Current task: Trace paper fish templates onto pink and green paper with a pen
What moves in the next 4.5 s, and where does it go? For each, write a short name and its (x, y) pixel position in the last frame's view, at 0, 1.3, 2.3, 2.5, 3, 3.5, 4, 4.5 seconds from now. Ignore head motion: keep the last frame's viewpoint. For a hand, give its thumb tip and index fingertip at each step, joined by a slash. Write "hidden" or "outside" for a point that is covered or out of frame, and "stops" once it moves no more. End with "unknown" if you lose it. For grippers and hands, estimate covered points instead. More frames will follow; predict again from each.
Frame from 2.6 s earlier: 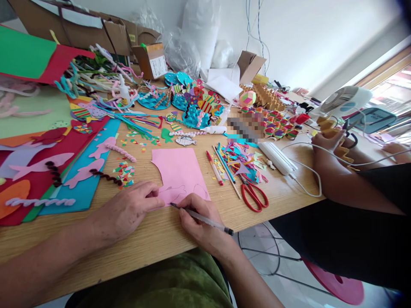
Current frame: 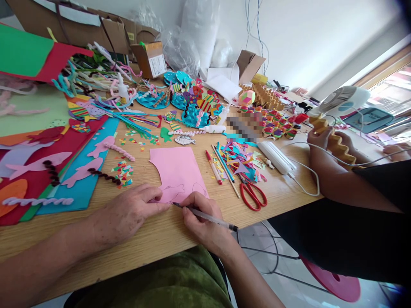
clear pen with black tip and end cap: (205, 216) (204, 216) (201, 216) (203, 215) (199, 212) (189, 208) (187, 207) (191, 210)
left hand: (152, 206)/(172, 208) (152, 206)/(171, 209) (149, 204)/(166, 211) (147, 202)/(164, 212) (141, 192)/(151, 205) (145, 194)/(155, 206) stops
right hand: (186, 210)/(182, 212) (185, 210)/(182, 213) (182, 211)/(179, 213) (184, 210)/(180, 212) (177, 203)/(173, 205) (170, 201)/(163, 199) (170, 200)/(163, 198) (174, 204)/(167, 206)

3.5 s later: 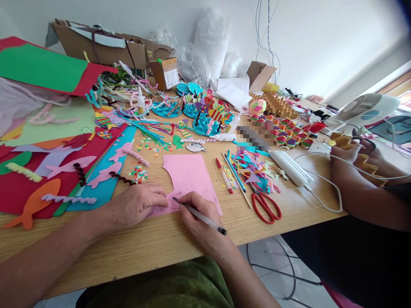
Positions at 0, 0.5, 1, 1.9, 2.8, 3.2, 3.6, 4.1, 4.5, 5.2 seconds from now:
right hand: (182, 206)/(175, 204) (181, 205)/(175, 203) (186, 210)/(179, 211) (184, 206)/(177, 205) (187, 212)/(181, 213) (188, 212)/(181, 215) (181, 205)/(175, 203) (187, 212)/(181, 213) (188, 212)/(182, 215) (181, 204)/(175, 204)

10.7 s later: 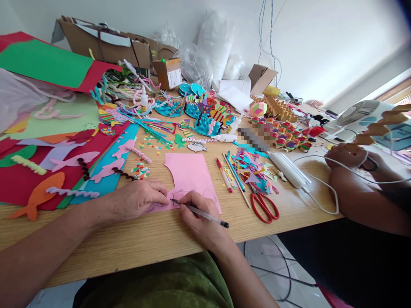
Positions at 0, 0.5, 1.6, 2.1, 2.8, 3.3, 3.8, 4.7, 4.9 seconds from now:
clear pen with black tip and end cap: (200, 212) (200, 212) (198, 212) (208, 205) (196, 208) stops
right hand: (183, 207)/(176, 207) (183, 206)/(177, 207) (183, 207)/(177, 208) (184, 198)/(184, 202) (178, 203)/(173, 204) stops

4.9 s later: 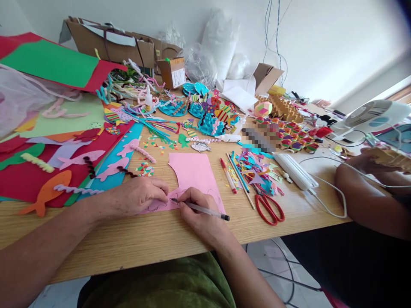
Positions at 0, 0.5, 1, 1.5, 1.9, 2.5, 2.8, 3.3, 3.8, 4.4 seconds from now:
clear pen with black tip and end cap: (200, 209) (199, 208) (200, 209) (201, 209) (201, 208) (201, 208) (201, 208) (200, 208) (255, 262) (245, 272)
left hand: (158, 194)/(168, 208) (158, 194)/(167, 207) (159, 194)/(167, 208) (158, 194)/(168, 207) (157, 194)/(168, 207) (159, 194)/(168, 207) (159, 194)/(168, 207) (159, 194)/(168, 207) (154, 181)/(166, 191) (164, 165)/(174, 171)
right hand: (183, 204)/(178, 206) (183, 204)/(177, 205) (182, 204)/(176, 205) (183, 204)/(177, 205) (183, 204)/(177, 205) (183, 204)/(178, 205) (183, 204)/(178, 205) (183, 205)/(178, 206) (224, 240)/(224, 241) (227, 253)/(224, 257)

